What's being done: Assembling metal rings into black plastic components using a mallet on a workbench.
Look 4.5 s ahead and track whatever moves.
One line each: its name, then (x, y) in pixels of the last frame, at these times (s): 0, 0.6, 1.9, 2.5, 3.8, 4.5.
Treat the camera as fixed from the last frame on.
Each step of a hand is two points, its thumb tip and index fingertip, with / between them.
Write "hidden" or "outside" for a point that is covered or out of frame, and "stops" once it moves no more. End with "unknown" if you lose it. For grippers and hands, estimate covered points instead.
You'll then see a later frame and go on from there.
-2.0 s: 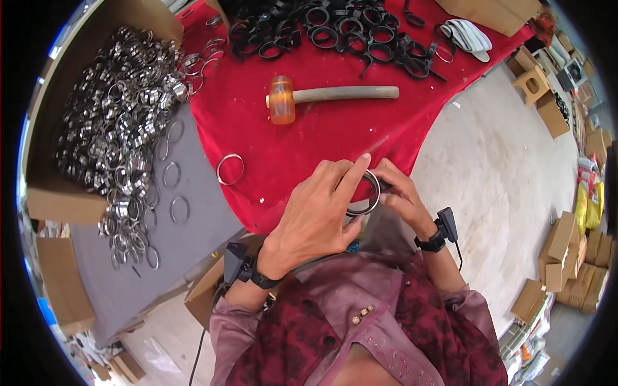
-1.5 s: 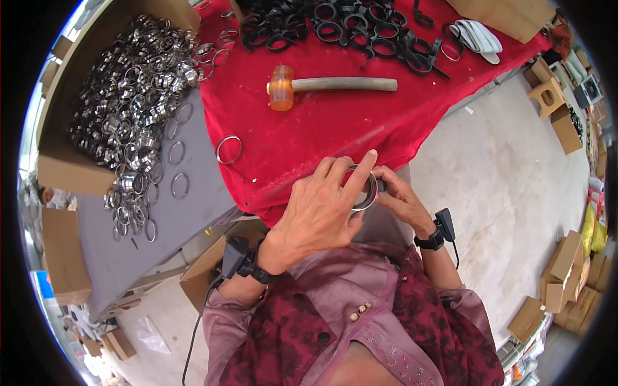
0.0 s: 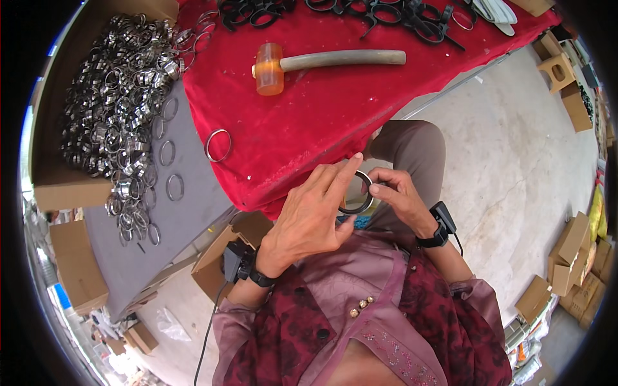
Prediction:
mallet with orange head and wooden handle: (305, 63) (305, 63) (305, 63) (309, 58) (281, 54) (222, 23)
black plastic holder with metal ring: (353, 192) (355, 185) (279, 164) (271, 171) (278, 162) (278, 168)
left hand: (349, 218)/(358, 153) (338, 192)/(341, 171) (295, 204)/(296, 200) (288, 204)/(294, 197) (292, 199)/(299, 195) (292, 203)/(299, 201)
right hand: (372, 188)/(366, 193) (375, 185)/(373, 187) (295, 199)/(290, 183) (350, 67)/(342, 42) (310, 136)/(307, 120) (307, 101)/(297, 74)

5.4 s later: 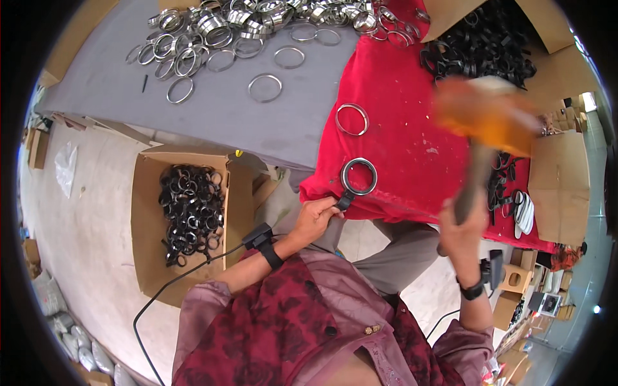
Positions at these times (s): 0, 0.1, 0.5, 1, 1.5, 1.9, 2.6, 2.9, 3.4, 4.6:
mallet with orange head and wooden handle: (481, 150) (402, 172) (406, 207) (416, 218) (465, 225) (473, 167) (439, 159) (429, 153) (447, 145) (447, 145)
silver metal ring: (351, 120) (351, 120) (351, 120) (351, 120) (351, 120) (351, 120) (351, 120) (351, 120) (364, 102) (370, 134)
left hand: (335, 207)/(340, 211) (337, 206)/(342, 211) (336, 207)/(340, 212) (335, 207)/(339, 210) (334, 206)/(338, 210) (334, 206)/(340, 209) (259, 199)/(255, 182) (332, 157)/(342, 137) (346, 108)/(344, 108) (352, 146)/(351, 143)
right hand: (440, 207)/(453, 190) (424, 217)/(435, 199) (418, 244)/(429, 234) (404, 256)/(415, 246) (420, 250)/(433, 241) (433, 217)/(447, 213) (421, 203)/(428, 200) (434, 195)/(436, 191) (465, 129)/(474, 118) (488, 125)/(485, 119)

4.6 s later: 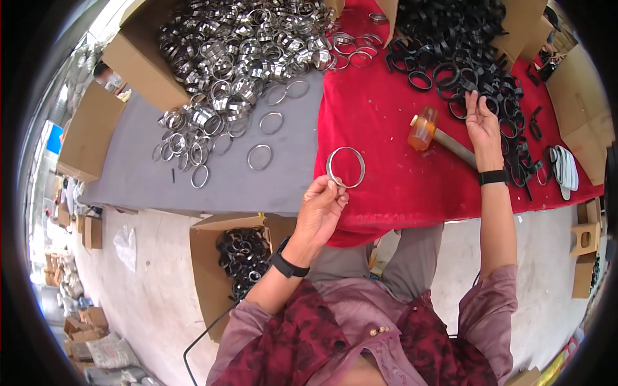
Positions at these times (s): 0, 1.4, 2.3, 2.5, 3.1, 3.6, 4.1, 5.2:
silver metal ring: (346, 167) (342, 175) (369, 175) (376, 179) (350, 182) (350, 183) (357, 178) (359, 190)
black plastic ring holder with tab: hidden (402, 172) (395, 188) (395, 188) (395, 189) (395, 190) (396, 192) (397, 195)
left hand: (332, 184)/(331, 182) (350, 144)/(338, 136) (370, 195)/(366, 155) (376, 200)/(371, 159) (335, 193)/(355, 161) (364, 199)/(338, 159) (362, 192)/(341, 139) (359, 218)/(352, 151)
right hand: (481, 95)/(476, 89) (419, 193)/(422, 180) (419, 184)/(422, 177) stops

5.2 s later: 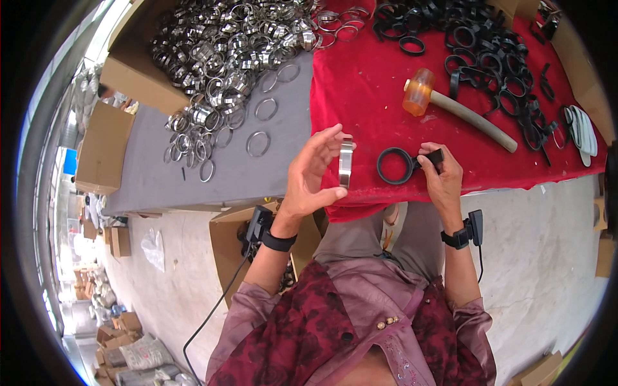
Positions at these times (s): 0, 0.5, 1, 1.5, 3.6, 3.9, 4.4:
silver metal ring: (346, 164) (334, 161) (361, 180) (368, 184) (396, 187) (427, 209) (434, 218)
black plastic ring holder with tab: (396, 166) (401, 162) (401, 162) (401, 162) (403, 185) (428, 203) (433, 214)
left hand: (347, 193)/(336, 124) (326, 178)/(330, 136) (338, 175)/(357, 168) (372, 210)/(359, 160) (394, 212)/(392, 160) (421, 232)/(428, 181) (427, 241)/(439, 191)
right hand: (421, 157)/(424, 147) (430, 157)/(453, 129) (374, 183)/(379, 174) (385, 181)/(377, 181) (424, 191)/(423, 170) (439, 214)/(440, 186) (441, 222)/(442, 196)

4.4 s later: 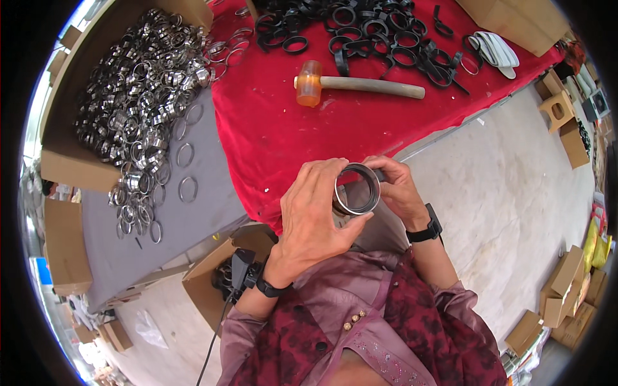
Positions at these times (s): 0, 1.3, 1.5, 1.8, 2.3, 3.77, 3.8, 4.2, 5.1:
silver metal ring: (356, 189) (349, 192) (349, 193) (349, 190) (342, 195) (339, 194) (338, 195) (310, 196) (294, 188)
black plastic ring holder with tab: (359, 186) (352, 190) (352, 190) (352, 189) (344, 194) (338, 195) (337, 196) (311, 198) (294, 192)
left hand: (362, 213)/(348, 162) (357, 216)/(339, 166) (356, 216)/(338, 167) (340, 198)/(334, 167) (320, 188)/(329, 177) (322, 199)/(329, 186) (321, 200)/(328, 187) (292, 200)/(297, 185) (310, 219)/(316, 218)
right hand: (371, 191)/(363, 167) (370, 194)/(360, 170) (372, 194)/(361, 170) (370, 196)/(362, 170) (362, 202)/(355, 173) (355, 184)/(348, 188) (354, 185)/(347, 190) (338, 204)/(329, 191) (334, 187)/(331, 166)

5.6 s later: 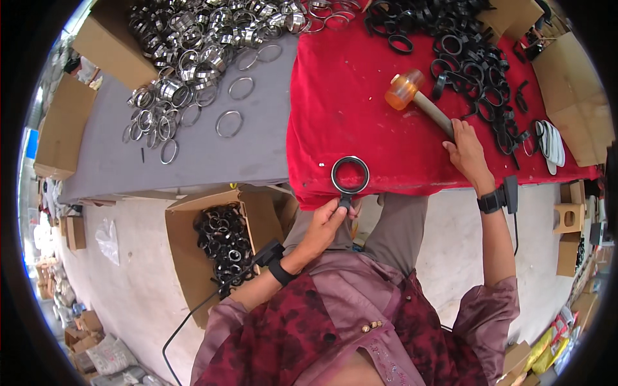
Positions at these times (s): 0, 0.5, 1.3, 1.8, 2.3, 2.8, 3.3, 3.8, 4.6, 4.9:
mallet with orange head and wooden handle: (425, 104) (401, 122) (367, 183) (379, 175) (431, 172) (396, 156) (381, 117) (378, 133) (456, 191) (434, 186)
silver metal ring: (350, 175) (356, 171) (361, 178) (360, 174) (361, 171) (357, 170) stops
right hand: (450, 142)/(454, 121) (425, 197)/(427, 140) (417, 237)/(395, 198) (418, 240)/(406, 196) (434, 236)/(439, 221) (439, 207)/(446, 193) (443, 180)/(442, 159) (440, 201)/(441, 181) (443, 240)/(452, 230) (419, 242)/(428, 235)

